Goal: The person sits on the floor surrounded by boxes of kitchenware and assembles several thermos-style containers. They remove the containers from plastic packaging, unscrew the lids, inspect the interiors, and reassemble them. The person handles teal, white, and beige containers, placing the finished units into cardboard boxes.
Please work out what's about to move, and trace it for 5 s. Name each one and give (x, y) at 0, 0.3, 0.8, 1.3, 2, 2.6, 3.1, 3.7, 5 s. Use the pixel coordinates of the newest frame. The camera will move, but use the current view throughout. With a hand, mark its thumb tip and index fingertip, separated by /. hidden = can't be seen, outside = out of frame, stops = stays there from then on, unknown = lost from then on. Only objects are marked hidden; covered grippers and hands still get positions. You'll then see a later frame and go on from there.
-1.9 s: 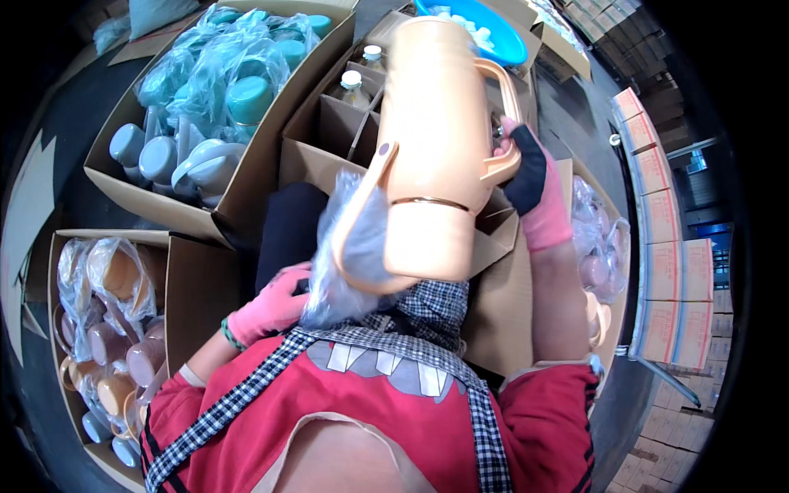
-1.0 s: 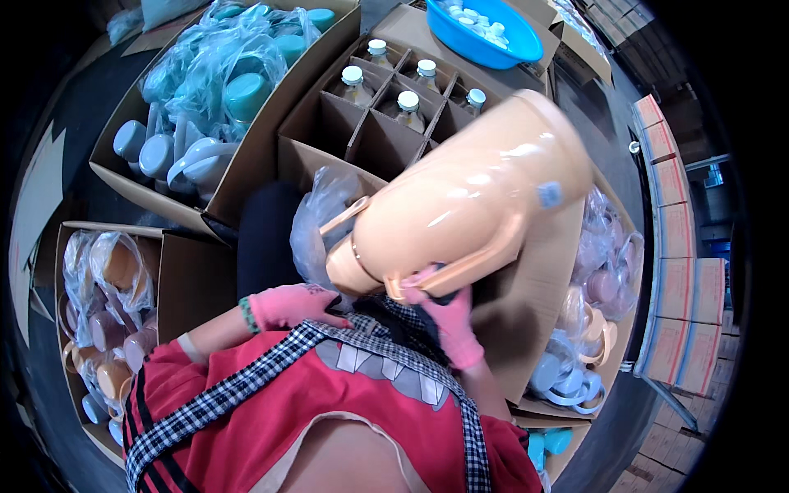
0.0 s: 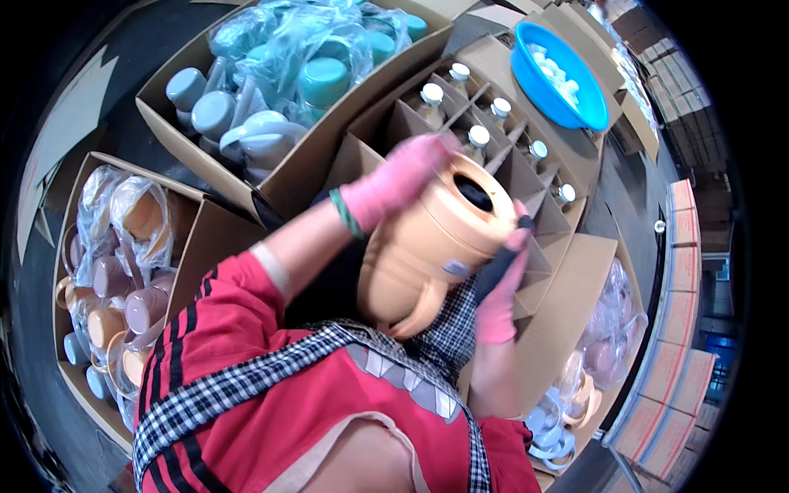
beige thermos body with handle: (422, 253) (418, 248) (429, 274) (421, 259) (428, 252) stops
beige screw base with black center: (472, 197) (463, 190) (483, 203) (480, 197) (498, 95) (410, 92) (408, 101) (352, 113) (355, 167)
silver glass thermos liner: (475, 148) (475, 148) (475, 148) (475, 148) (475, 148) (475, 148) (476, 157) (544, 122) (456, 201)
left hand: (452, 156)/(446, 144) (450, 146)/(438, 136) (473, 223)/(477, 181) (469, 201)/(472, 147) (486, 114)/(469, 88) (380, 100)/(382, 96) (376, 108)/(382, 105) (382, 96)/(418, 93) (397, 141)/(433, 144)
right hand: (529, 216)/(514, 194) (531, 223)/(522, 201) (545, 212)/(528, 203) (553, 218)/(523, 194) (475, 136)/(519, 87) (511, 110)/(505, 124) (468, 154)/(487, 141) (630, 208)/(618, 203) (446, 222)/(465, 191)

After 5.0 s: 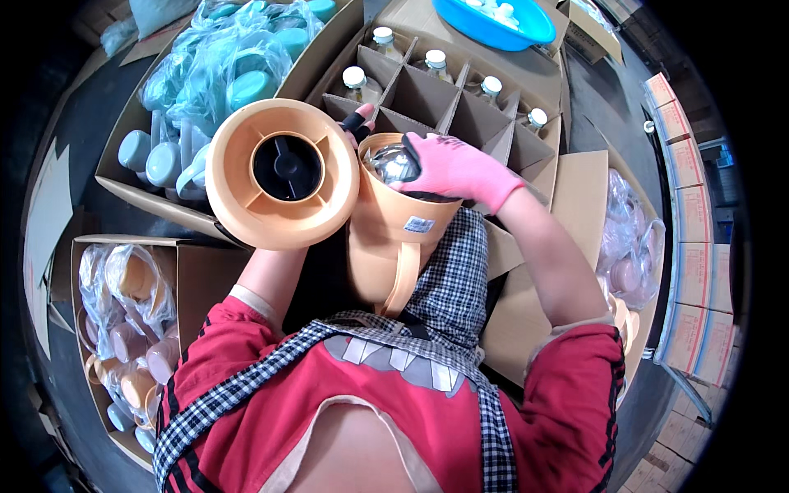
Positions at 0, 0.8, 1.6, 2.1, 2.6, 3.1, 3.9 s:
beige screw base with black center: (284, 173) (401, 106) (423, 158) (413, 164) (418, 162) (419, 165) (414, 168)
silver glass thermos liner: (393, 165) (403, 182) hidden hidden hidden hidden hidden
left hand: (308, 132)/(357, 117) (349, 110)/(328, 50) (418, 199)/(397, 146) (373, 181)/(379, 136) (385, 132)/(382, 130) (392, 139)/(380, 130) (364, 119)/(395, 121)
right hand: (394, 190)/(410, 150) (514, 77)/(455, 75) (469, 139)/(441, 130) (471, 167)/(464, 154) (472, 136)/(443, 132) (472, 150)/(444, 142) (495, 156)/(474, 151)

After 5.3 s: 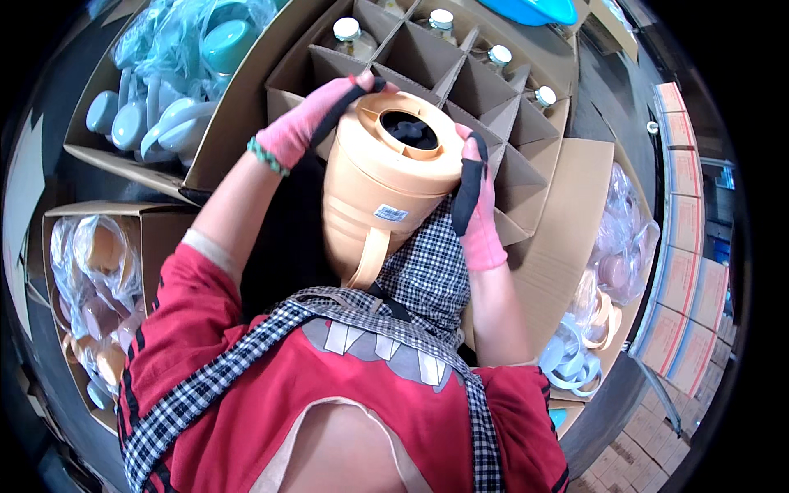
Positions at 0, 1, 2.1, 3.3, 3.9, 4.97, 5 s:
beige thermos body with handle: (380, 207) (383, 216) (383, 225) (374, 221) (366, 220) (357, 224) (355, 223)
beige screw base with black center: (404, 138) (426, 150) (428, 154) (410, 145) (402, 155) (412, 175) (409, 173)
left hand: (372, 79)/(395, 93) (406, 124)/(394, 109) (387, 110)/(379, 89) (411, 149)/(393, 148) (395, 167)/(383, 155) (380, 104)/(391, 138) (381, 105)/(391, 139)
right hand: (472, 137)/(456, 125) (466, 120)/(437, 112) (489, 112)/(447, 112) (463, 119)/(434, 116) (461, 132)/(437, 128) (441, 176)/(437, 169) (451, 180)/(439, 172)

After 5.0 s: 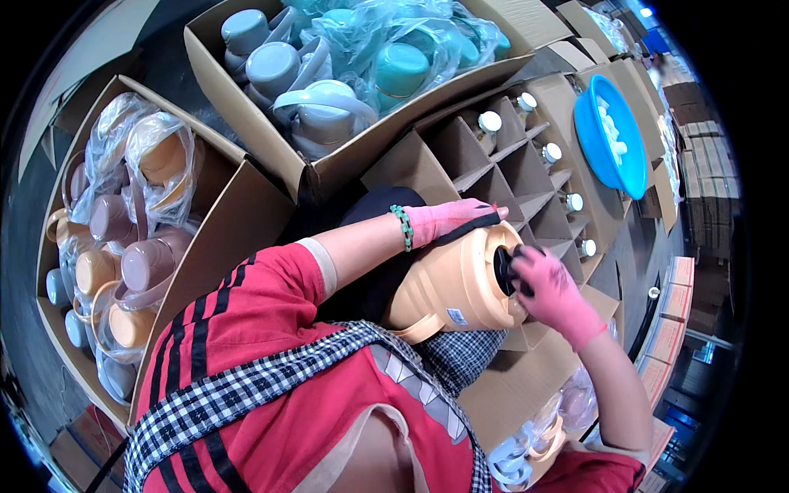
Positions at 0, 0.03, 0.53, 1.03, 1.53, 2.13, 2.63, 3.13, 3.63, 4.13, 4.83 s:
beige thermos body with handle: (441, 290) (440, 288) (444, 286) (451, 285) (458, 290) (548, 367) (494, 288) (487, 285) stops
beige screw base with black center: (498, 275) (497, 273) (503, 279) (499, 272) (496, 268) (643, 380) (562, 262) (554, 232) stops
clear plastic bag: hidden hidden hidden hidden hidden (389, 290) (501, 71) (611, 190) (580, 248) (555, 159) (509, 247)
left hand: (506, 212)/(492, 238) (506, 213)/(492, 238) (512, 226)/(497, 237) (509, 221)/(503, 234) (495, 204)/(499, 222) (403, 288)/(410, 282) (458, 82)/(460, 58) (497, 211)/(544, 200) (542, 82)/(551, 70) (479, 153)/(481, 146) (365, 335)/(371, 328)
right hand: (517, 286)/(516, 280) (522, 293)/(517, 283) (527, 284)/(522, 277) (503, 257)/(508, 275) (411, 323)/(402, 325) (543, 442)/(524, 454) (471, 357)/(469, 346) (567, 335)/(585, 306) (585, 352)/(603, 300) (553, 245)/(557, 232) (456, 357)/(462, 334)

